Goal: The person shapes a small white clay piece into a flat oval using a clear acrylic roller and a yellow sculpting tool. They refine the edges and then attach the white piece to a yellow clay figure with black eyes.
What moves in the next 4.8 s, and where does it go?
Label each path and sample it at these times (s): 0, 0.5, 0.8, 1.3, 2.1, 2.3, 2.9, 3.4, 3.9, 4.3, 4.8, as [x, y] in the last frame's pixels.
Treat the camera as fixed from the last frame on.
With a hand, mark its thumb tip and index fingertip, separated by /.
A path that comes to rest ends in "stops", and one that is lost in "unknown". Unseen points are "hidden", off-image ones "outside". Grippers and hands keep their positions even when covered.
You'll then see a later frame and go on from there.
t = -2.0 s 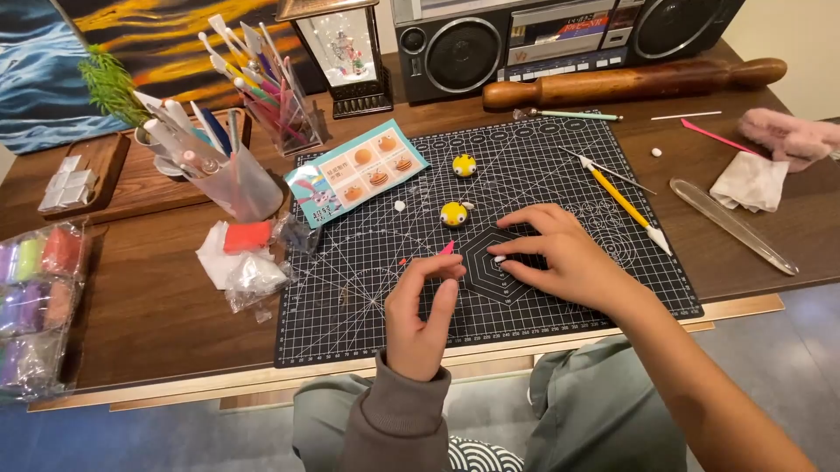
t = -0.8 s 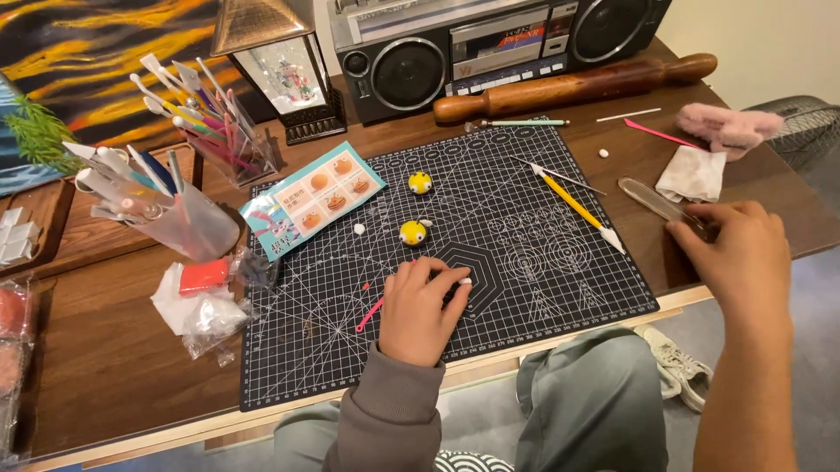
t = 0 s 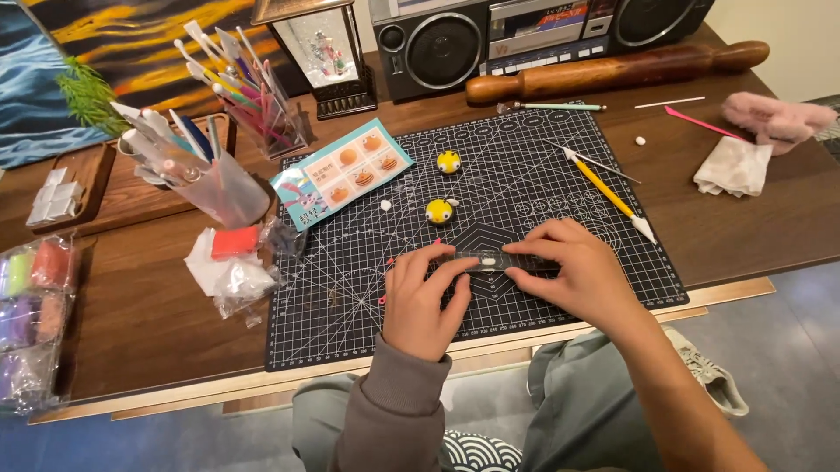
small white clay piece: [487, 261] [487, 260] [488, 261] [488, 262] [489, 260] [490, 256] [495, 272] [480, 264] [455, 268] [468, 271] [450, 320]
clear acrylic roller tool: [496, 262] [496, 258] [494, 258] [493, 259] [494, 257] [496, 252] [499, 262] [485, 257] [460, 268] [471, 290] [466, 325]
yellow sculpting tool with white tips: [605, 189] [605, 189] [605, 189] [605, 189] [605, 189] [605, 189] [605, 189] [605, 189] [605, 189] [600, 199] [714, 280]
left hand: [460, 278]/[476, 263] [459, 278]/[472, 264] [459, 277]/[471, 265] [459, 277]/[471, 265] [463, 274]/[467, 245] [460, 269]/[468, 240] [464, 268]/[472, 252] [441, 259]/[439, 228] [454, 292]/[453, 258] [465, 313]/[460, 267] [496, 341]/[463, 305]
right hand: [514, 272]/[509, 252] [510, 271]/[506, 251] [509, 271]/[505, 250] [510, 271]/[504, 251] [509, 270]/[506, 250] [512, 267]/[507, 246] [521, 252]/[508, 249] [504, 286]/[495, 245] [544, 262]/[558, 232] [612, 209]/[609, 210] [669, 302]/[673, 282]

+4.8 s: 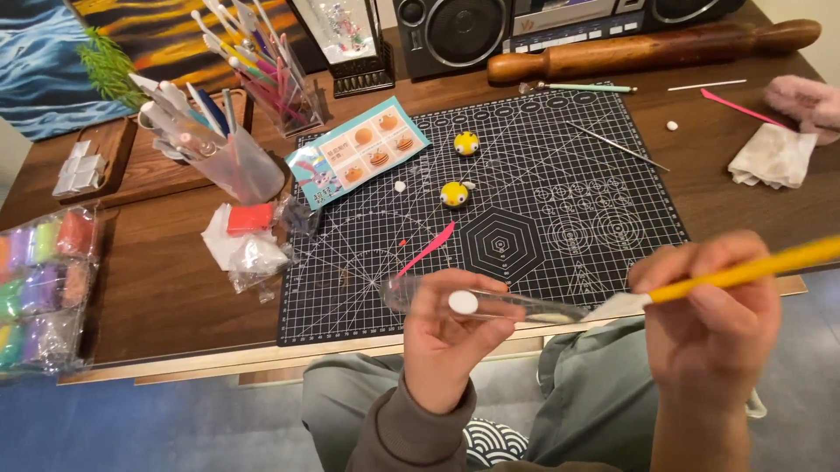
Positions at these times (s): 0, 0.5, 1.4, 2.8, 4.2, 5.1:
small white clay piece: [463, 303] [482, 311] [488, 328] [490, 351] [474, 346] [564, 288]
clear acrylic roller tool: [482, 304] [505, 306] [512, 322] [512, 340] [507, 343] [580, 294]
yellow sculpting tool with white tips: [748, 271] [745, 323] [744, 331] [725, 452] [452, 308] [370, 328]
left hand: [510, 325]/[477, 287] [513, 326]/[493, 293] [509, 338]/[508, 305] [505, 365]/[497, 329] [498, 362]/[490, 322] [411, 337]/[287, 313]
right hand: [697, 293]/[702, 272] [717, 320]/[713, 308] [752, 307]/[743, 326] [724, 466]/[688, 433] [544, 395]/[535, 300] [591, 302]/[584, 275]

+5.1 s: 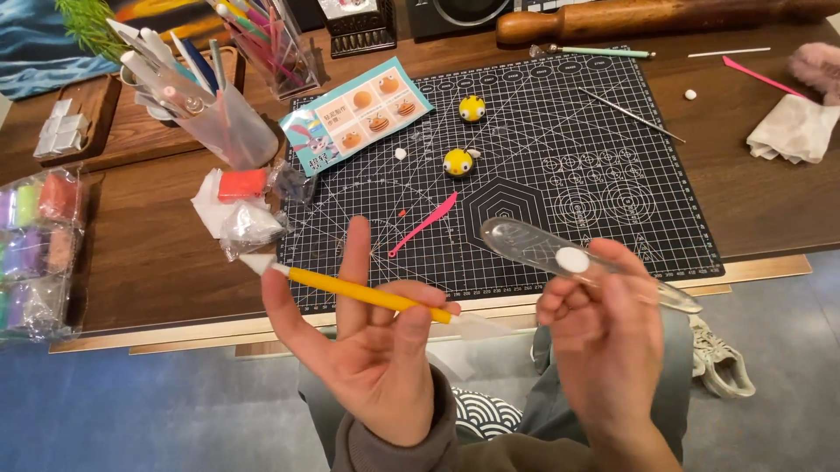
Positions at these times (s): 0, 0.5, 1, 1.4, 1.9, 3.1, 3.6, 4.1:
small white clay piece: [572, 260] [540, 281] [534, 301] [538, 308] [533, 316] [537, 320] stops
clear acrylic roller tool: [589, 266] [564, 283] [569, 300] [579, 308] [573, 312] stops
yellow sculpting tool with white tips: [367, 295] [321, 345] [348, 357] [372, 360] [381, 365] [391, 374] stops
left hand: [411, 306]/[279, 278] [378, 335]/[356, 323] [406, 340]/[383, 331] [436, 348]/[409, 332] [445, 350]/[426, 334] [454, 360]/[438, 342] [454, 360]/[436, 344] [459, 365]/[435, 349]
right hand: [601, 274]/[594, 246] [564, 299]/[561, 258] [573, 315]/[557, 281] [574, 325]/[565, 289] [570, 330]/[556, 297] [575, 331]/[556, 297] [578, 332]/[561, 295] [582, 334]/[563, 298]

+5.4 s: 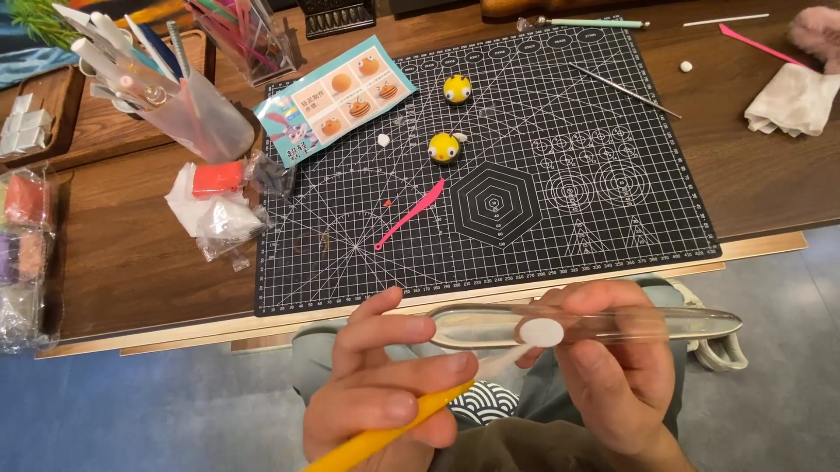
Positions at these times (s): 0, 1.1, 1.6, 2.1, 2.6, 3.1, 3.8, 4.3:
small white clay piece: [541, 332] [542, 331] [541, 329] [546, 332] [550, 335] [548, 337] [554, 341] [567, 327]
clear acrylic roller tool: [580, 325] [580, 324] [578, 324] [582, 327] [588, 329] [588, 332] [593, 334] [605, 323]
yellow sculpting tool with white tips: [387, 429] [436, 440] [401, 444] [425, 441] [430, 442] [429, 443] [418, 444] [390, 436]
left hand: [437, 430]/[407, 412] [475, 453]/[432, 438] [381, 451]/[371, 443] [443, 452]/[396, 446] [463, 453]/[420, 433] [463, 452]/[426, 435] [460, 450]/[417, 432] [426, 451]/[382, 429]
right hand: [590, 347]/[569, 311] [590, 347]/[571, 310] [586, 342]/[569, 308] [591, 348]/[580, 310] [598, 354]/[584, 311] [598, 354]/[583, 312] [602, 357]/[584, 315] [616, 344]/[597, 303]

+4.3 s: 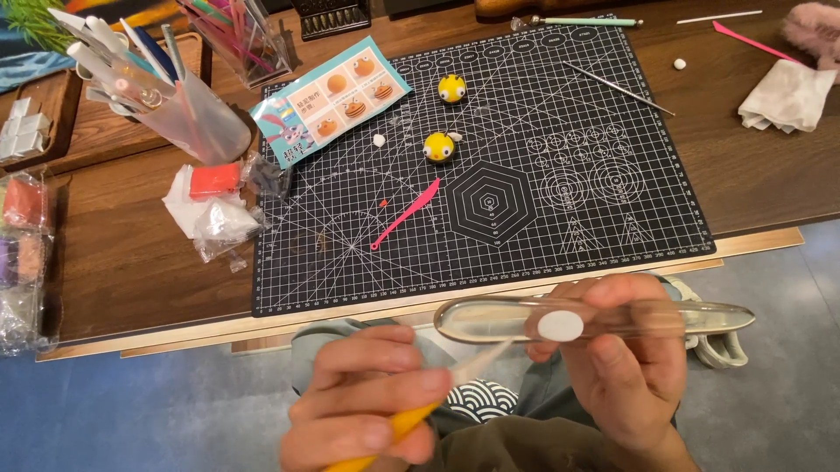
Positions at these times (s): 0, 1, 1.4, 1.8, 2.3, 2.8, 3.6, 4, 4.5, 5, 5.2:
small white clay piece: [560, 325] [513, 237] [491, 257] [487, 265] [489, 271] [459, 291] [507, 372] [522, 379] [511, 374] [506, 346] [502, 330]
clear acrylic roller tool: [593, 320] [545, 235] [527, 253] [526, 262] [527, 268] [567, 218] [576, 173] stops
yellow sculpting tool with white tips: [383, 434] [328, 195] stops
left hand: [419, 448]/[375, 427] [390, 223]/[377, 195] [487, 271]/[485, 247] [480, 275]/[480, 257] [481, 278]/[482, 260] [451, 291]/[448, 291] [505, 374]/[483, 308] [511, 394]/[483, 320] [509, 391]/[488, 331] [508, 359]/[505, 346] [486, 340]/[492, 329]
right hand: [608, 342]/[590, 301] [546, 247]/[533, 209] [519, 263]/[505, 233] [514, 271]/[491, 261] [509, 280]/[497, 248] [548, 228]/[560, 192] [510, 385]/[501, 335] [516, 393]/[522, 357] [522, 362]/[520, 365] [518, 333]/[518, 330] [512, 338]/[501, 325]

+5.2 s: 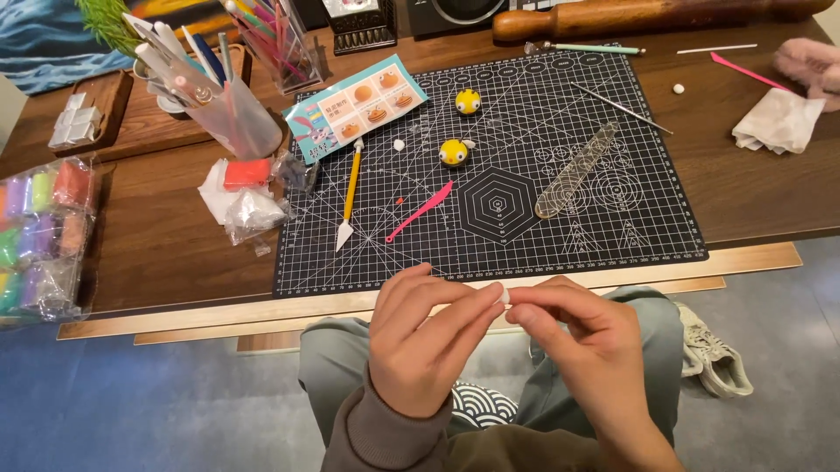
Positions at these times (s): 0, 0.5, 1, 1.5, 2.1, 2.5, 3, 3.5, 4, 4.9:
small white clay piece: [505, 299] [509, 302] [503, 305] [488, 285] [503, 311] [453, 312] [455, 303] [458, 294] [461, 285] hidden
left hand: [491, 302]/[497, 290] [506, 311]/[498, 279] [505, 311]/[496, 305] [485, 283]/[490, 272] [461, 290]/[479, 273] [418, 241]/[440, 225] [425, 227]/[467, 192] [430, 188]/[478, 151] [414, 220]/[469, 174] [369, 242]/[435, 190]
right hand: [514, 311]/[504, 300] [516, 308]/[511, 305] [513, 309]/[502, 297] [505, 298]/[485, 278] [493, 315]/[491, 300] [473, 346]/[453, 268] [332, 294]/[332, 190] [338, 355]/[301, 222] [512, 231]/[474, 171] [392, 326]/[365, 210]

